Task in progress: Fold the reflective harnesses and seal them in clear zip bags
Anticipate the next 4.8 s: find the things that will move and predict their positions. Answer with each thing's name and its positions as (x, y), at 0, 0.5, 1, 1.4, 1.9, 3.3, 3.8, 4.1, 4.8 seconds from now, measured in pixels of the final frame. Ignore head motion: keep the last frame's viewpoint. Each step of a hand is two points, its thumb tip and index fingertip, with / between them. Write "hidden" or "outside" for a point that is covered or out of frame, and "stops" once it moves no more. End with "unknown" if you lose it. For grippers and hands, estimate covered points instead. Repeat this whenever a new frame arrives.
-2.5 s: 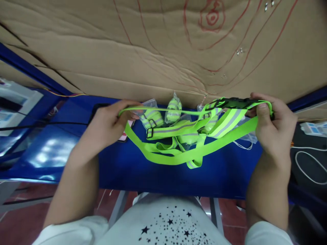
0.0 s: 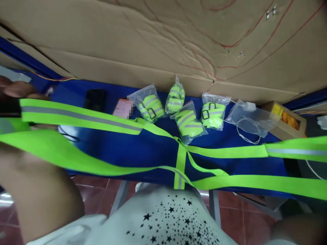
neon yellow reflective harness: hidden hidden hidden (186, 160) (185, 158) (187, 166) (186, 168) (182, 162) (188, 152)

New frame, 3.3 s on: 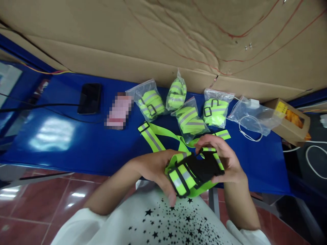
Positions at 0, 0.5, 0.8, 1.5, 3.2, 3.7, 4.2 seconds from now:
neon yellow reflective harness: (190, 167) (188, 167) (184, 162) (191, 151) (196, 141) (195, 130) (196, 121)
left hand: (177, 215)/(192, 176) (178, 184)/(173, 181) (184, 179)/(183, 179) (181, 158)/(200, 163) unknown
right hand: (213, 181)/(202, 138) (200, 175)/(192, 163) (218, 196)/(190, 161) (210, 160)/(192, 135) (213, 136)/(203, 125) (218, 132)/(207, 91) (211, 116)/(217, 97)

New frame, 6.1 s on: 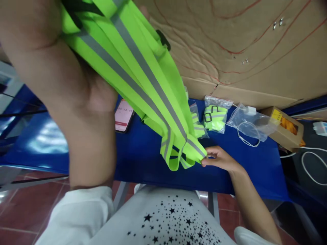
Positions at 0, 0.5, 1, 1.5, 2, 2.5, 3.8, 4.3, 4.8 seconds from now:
neon yellow reflective harness: (143, 75) (162, 68) (175, 113) (182, 128) (192, 118) (187, 119) (197, 124) (191, 119) (190, 116)
right hand: (201, 163)/(201, 161) (207, 143)/(208, 133) (213, 125)/(218, 103) (194, 114)/(191, 103) (203, 105)/(211, 91) (203, 110)/(197, 98) (203, 120)/(207, 100) (199, 114)/(189, 106) (205, 111)/(210, 82)

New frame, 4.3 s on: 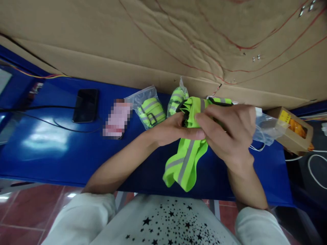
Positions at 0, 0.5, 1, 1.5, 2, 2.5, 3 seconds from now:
neon yellow reflective harness: (193, 133) (192, 128) (179, 100) (157, 85) (141, 70) (195, 124) (204, 118)
right hand: (202, 125)/(190, 118) (209, 121)/(216, 88) (191, 128)/(191, 119) (197, 145)/(190, 141) (200, 145)/(198, 149) unknown

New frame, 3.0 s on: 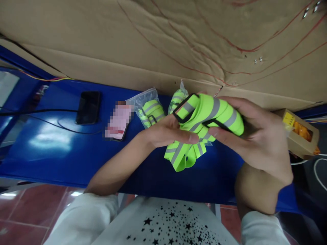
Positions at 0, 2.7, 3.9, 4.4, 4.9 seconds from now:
neon yellow reflective harness: (203, 122) (191, 110) (181, 114) (171, 135) (184, 147)
clear zip bag: (258, 127) (258, 127) (258, 127) (261, 123) (200, 117)
left hand: (205, 144)/(213, 106) (201, 111)/(208, 110) (198, 122)/(197, 111) (175, 142)/(174, 132) (185, 158)/(187, 141)
right hand: (207, 130)/(211, 102) (201, 116)/(188, 109) (181, 151)/(192, 104) (240, 123)/(245, 125) (202, 140)/(198, 132)

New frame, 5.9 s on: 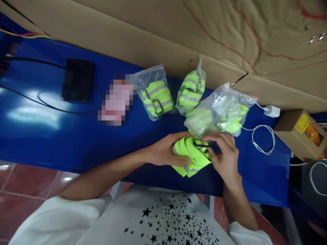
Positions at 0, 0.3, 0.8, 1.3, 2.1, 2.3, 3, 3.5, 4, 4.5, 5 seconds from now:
neon yellow reflective harness: (192, 155) (191, 153) (189, 148) (192, 154) (192, 158) (190, 153) (189, 142) (187, 131) (201, 137) (208, 143) (210, 136)
clear zip bag: (217, 112) (212, 114) (214, 112) (212, 117) (207, 115) (207, 115) (217, 102) (212, 77) (205, 73) (155, 104) (180, 108)
left hand: (194, 164)/(197, 147) (194, 160)/(197, 142) (193, 152)/(195, 136) (190, 164)/(205, 139) (195, 167)/(197, 147) (195, 158)/(196, 138) (193, 143)/(182, 132) (183, 136)/(176, 127) (195, 149)/(193, 124) (204, 155)/(207, 130) (222, 159)/(220, 141)
right hand: (207, 142)/(204, 142) (206, 145)/(204, 144) (209, 144)/(204, 141) (209, 142)/(210, 140) (211, 146)/(210, 144) (211, 145)/(212, 143) (208, 148)/(205, 145) (191, 162)/(210, 126) (203, 149)/(208, 137) (210, 150)/(210, 138) (216, 150)/(222, 135)

